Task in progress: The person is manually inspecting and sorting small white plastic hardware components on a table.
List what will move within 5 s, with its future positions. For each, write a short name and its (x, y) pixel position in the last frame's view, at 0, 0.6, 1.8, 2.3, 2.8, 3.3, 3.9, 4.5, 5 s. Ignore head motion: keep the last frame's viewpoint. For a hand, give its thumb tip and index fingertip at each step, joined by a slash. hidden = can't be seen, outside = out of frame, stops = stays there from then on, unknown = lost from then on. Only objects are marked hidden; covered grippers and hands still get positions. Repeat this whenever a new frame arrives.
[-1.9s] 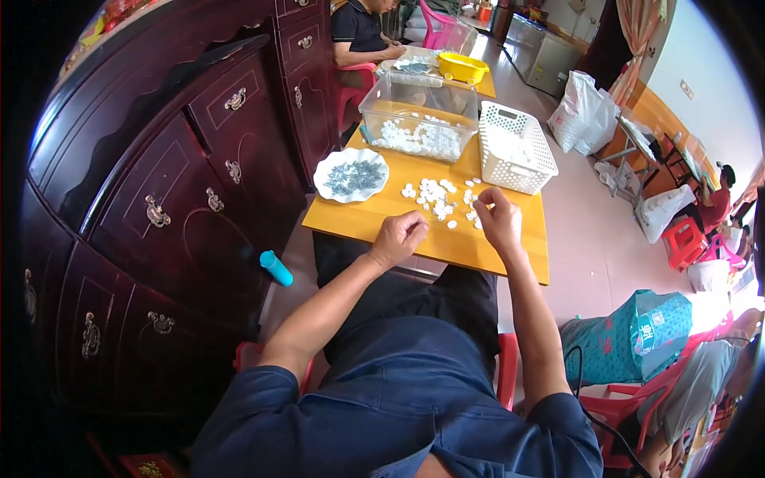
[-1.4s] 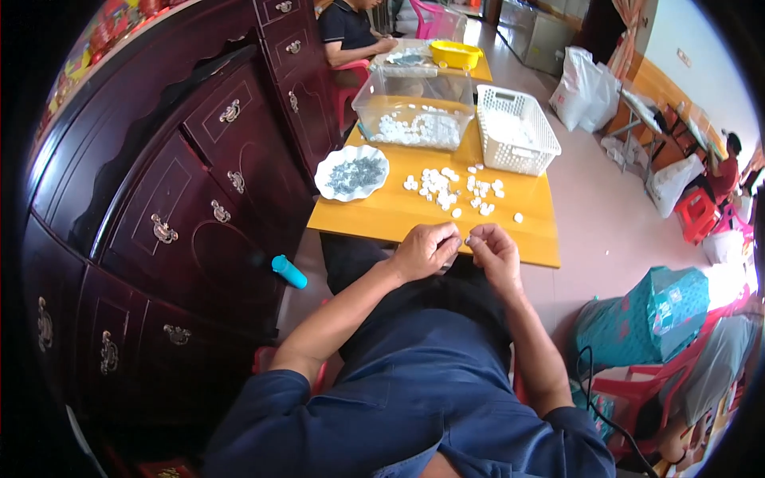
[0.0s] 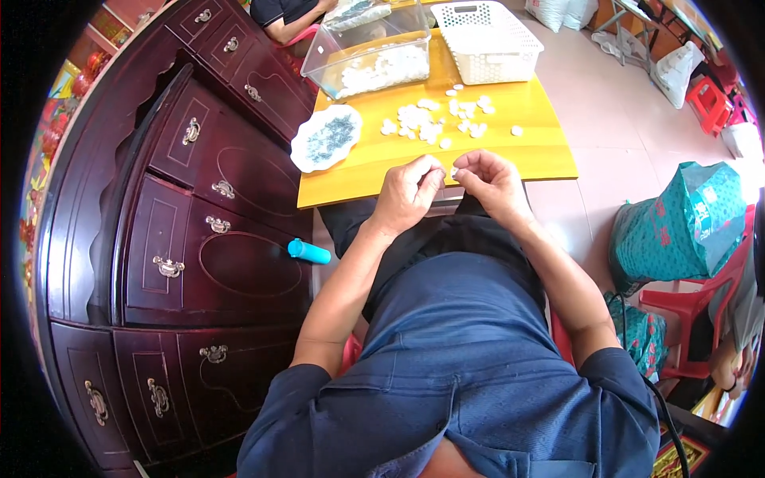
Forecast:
small white plastic piece: (454, 172) (452, 176) (480, 154) (474, 158) (459, 171) (459, 172) (455, 175) (448, 179) (448, 179)
small white plastic piece: (445, 143) (445, 143) (440, 130) (438, 132) (440, 163) (445, 167) (449, 174) stops
left hand: (441, 172)/(440, 176) (444, 178)/(441, 179) (446, 141)/(441, 136) (441, 145)/(438, 141) (441, 167)/(439, 162) (444, 174)/(445, 164) (448, 178)/(449, 170) stops
right hand: (459, 174)/(456, 167) (456, 176)/(455, 171) (482, 154)/(483, 151) (477, 158)/(477, 154) (460, 171)/(460, 167) (460, 175)/(460, 170) (455, 178)/(453, 178) stops

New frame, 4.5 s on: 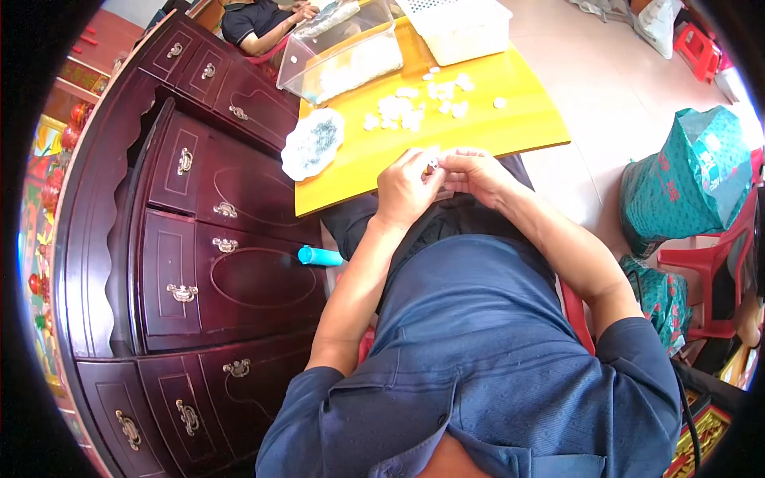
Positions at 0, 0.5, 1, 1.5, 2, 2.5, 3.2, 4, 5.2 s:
small white plastic piece: (435, 164) (435, 164) (434, 165) (435, 165) (431, 162) (488, 134) (504, 123) (522, 111) (522, 111)
left hand: (443, 171)/(435, 153) (437, 168)/(435, 155) (438, 164)/(436, 156) (434, 164)/(434, 157) (435, 162)/(432, 155) (432, 136)/(429, 127) (422, 103)/(414, 110) (436, 171)/(433, 172) (429, 160)/(432, 159)
right hand: (442, 157)/(439, 161) (442, 159)/(437, 162) (443, 158)/(437, 161) (441, 158)/(436, 161) (441, 157)/(435, 163) (492, 128)/(497, 131) (483, 90)/(487, 87) (459, 109)/(472, 107) (445, 156)/(443, 158)

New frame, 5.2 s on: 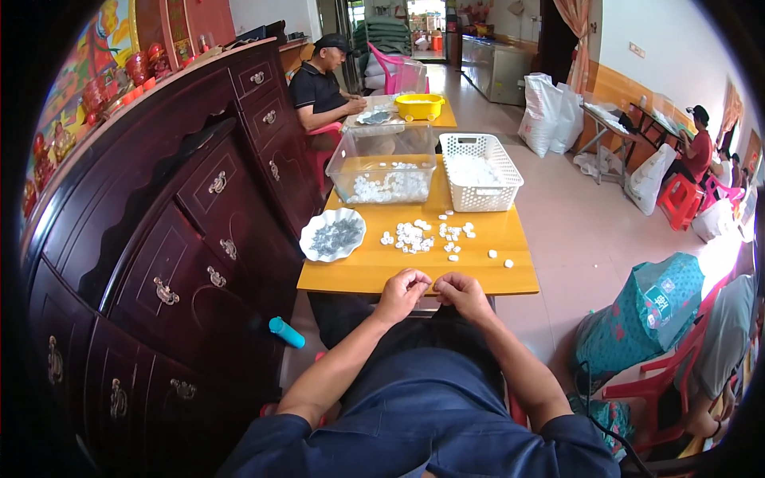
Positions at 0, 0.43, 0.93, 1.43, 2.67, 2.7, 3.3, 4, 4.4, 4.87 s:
small white plastic piece: (434, 287) (432, 286) (432, 288) (430, 290) (427, 291) (427, 291) (428, 291) (450, 273) (471, 262) (462, 266)
left hand: (425, 284)/(427, 284) (429, 287)/(431, 281) (425, 281)/(427, 273) (424, 285)/(424, 273) (425, 287)/(424, 275) (425, 287)/(424, 274) (426, 286)/(426, 277) (432, 265)/(432, 254) (455, 256)/(456, 248) (441, 259)/(439, 255)
right hand: (439, 285)/(435, 286) (436, 288)/(436, 285) (437, 288)/(438, 281) (433, 292)/(437, 284) (430, 291)/(436, 286) (430, 291)/(436, 286) (431, 290)/(440, 288) (454, 273)/(460, 267) (474, 260)/(474, 256) (466, 265)/(465, 261)

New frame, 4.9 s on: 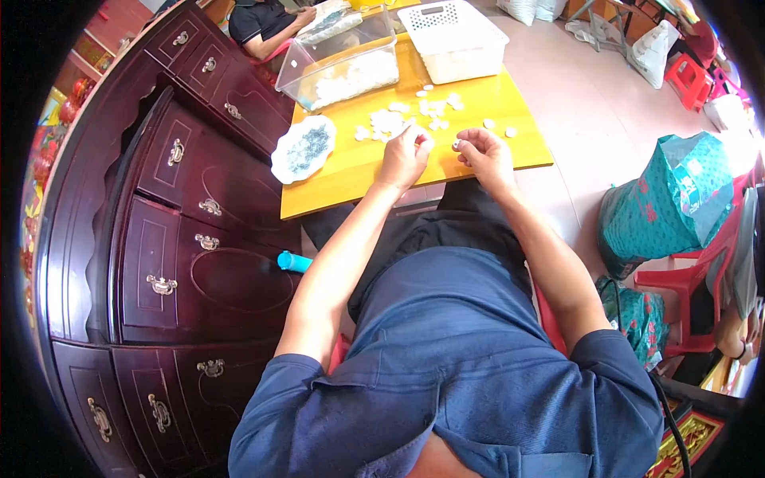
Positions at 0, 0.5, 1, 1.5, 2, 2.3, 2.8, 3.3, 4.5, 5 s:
small white plastic piece: (457, 145) (438, 162) (429, 168) (427, 172) (427, 174) (426, 174) (424, 176) (420, 172) (417, 179) (416, 179)
small white plastic piece: (428, 139) (404, 164) (408, 170) (410, 172) (413, 172) (416, 170) (419, 174) (417, 171) (414, 179) (414, 178)
left hand: (430, 141)/(427, 137) (403, 162)/(407, 158) (403, 168)/(410, 163) (407, 169)/(411, 163) (411, 171)/(414, 163) (411, 174)/(415, 166) (413, 175)/(417, 167) (422, 180)/(420, 164) stops
right hand: (460, 142)/(458, 138) (441, 160)/(438, 156) (433, 167)/(428, 162) (429, 171)/(426, 165) (429, 174)/(426, 168) (429, 174)/(426, 169) (428, 173)/(425, 171) (425, 172)/(423, 176) stops

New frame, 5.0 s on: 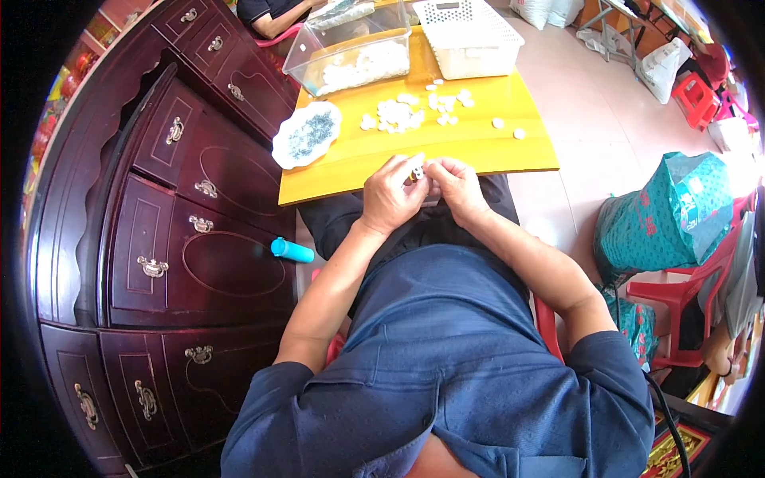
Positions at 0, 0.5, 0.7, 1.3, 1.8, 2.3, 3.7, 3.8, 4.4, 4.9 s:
left hand: (425, 177)/(421, 159) (424, 175)/(413, 169) (425, 174)/(416, 175) (424, 170)/(423, 178) (423, 170)/(421, 176) (425, 168)/(424, 177) (424, 175)/(421, 161) stops

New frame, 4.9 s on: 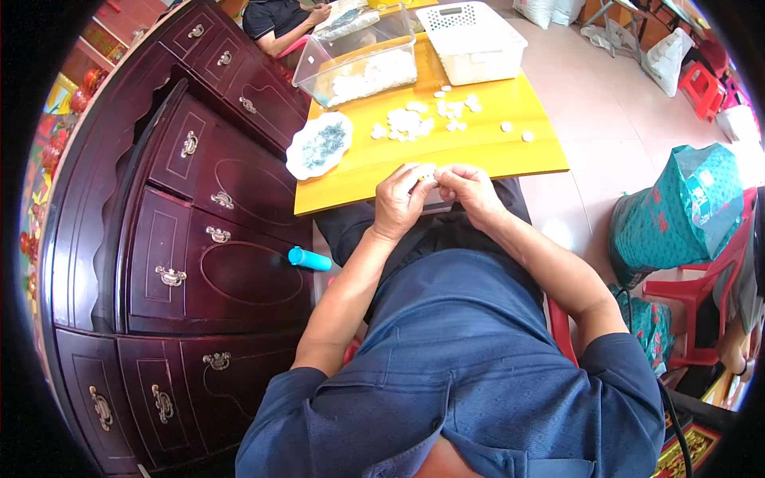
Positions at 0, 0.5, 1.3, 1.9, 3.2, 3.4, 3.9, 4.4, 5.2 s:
small white plastic piece: (429, 174) (489, 163) (532, 137) stops
small white plastic piece: hidden hidden hidden (471, 116) hidden hidden (463, 149) (467, 139) (470, 144)
left hand: (433, 177)/(431, 168) (430, 169)/(426, 153) (426, 111)/(422, 114) (436, 108)/(425, 110) (452, 144)/(450, 137) (455, 142)/(452, 136) (456, 143)/(456, 134) (454, 136)/(455, 130) (460, 139)/(460, 138)
right hand: (438, 174)/(433, 179) (495, 156)/(500, 159) (536, 132)/(539, 135) (474, 120)/(475, 118) (461, 147)/(461, 146) (464, 149)/(465, 151) (467, 148)/(465, 152) (471, 135)/(466, 139) (474, 144)/(472, 141)

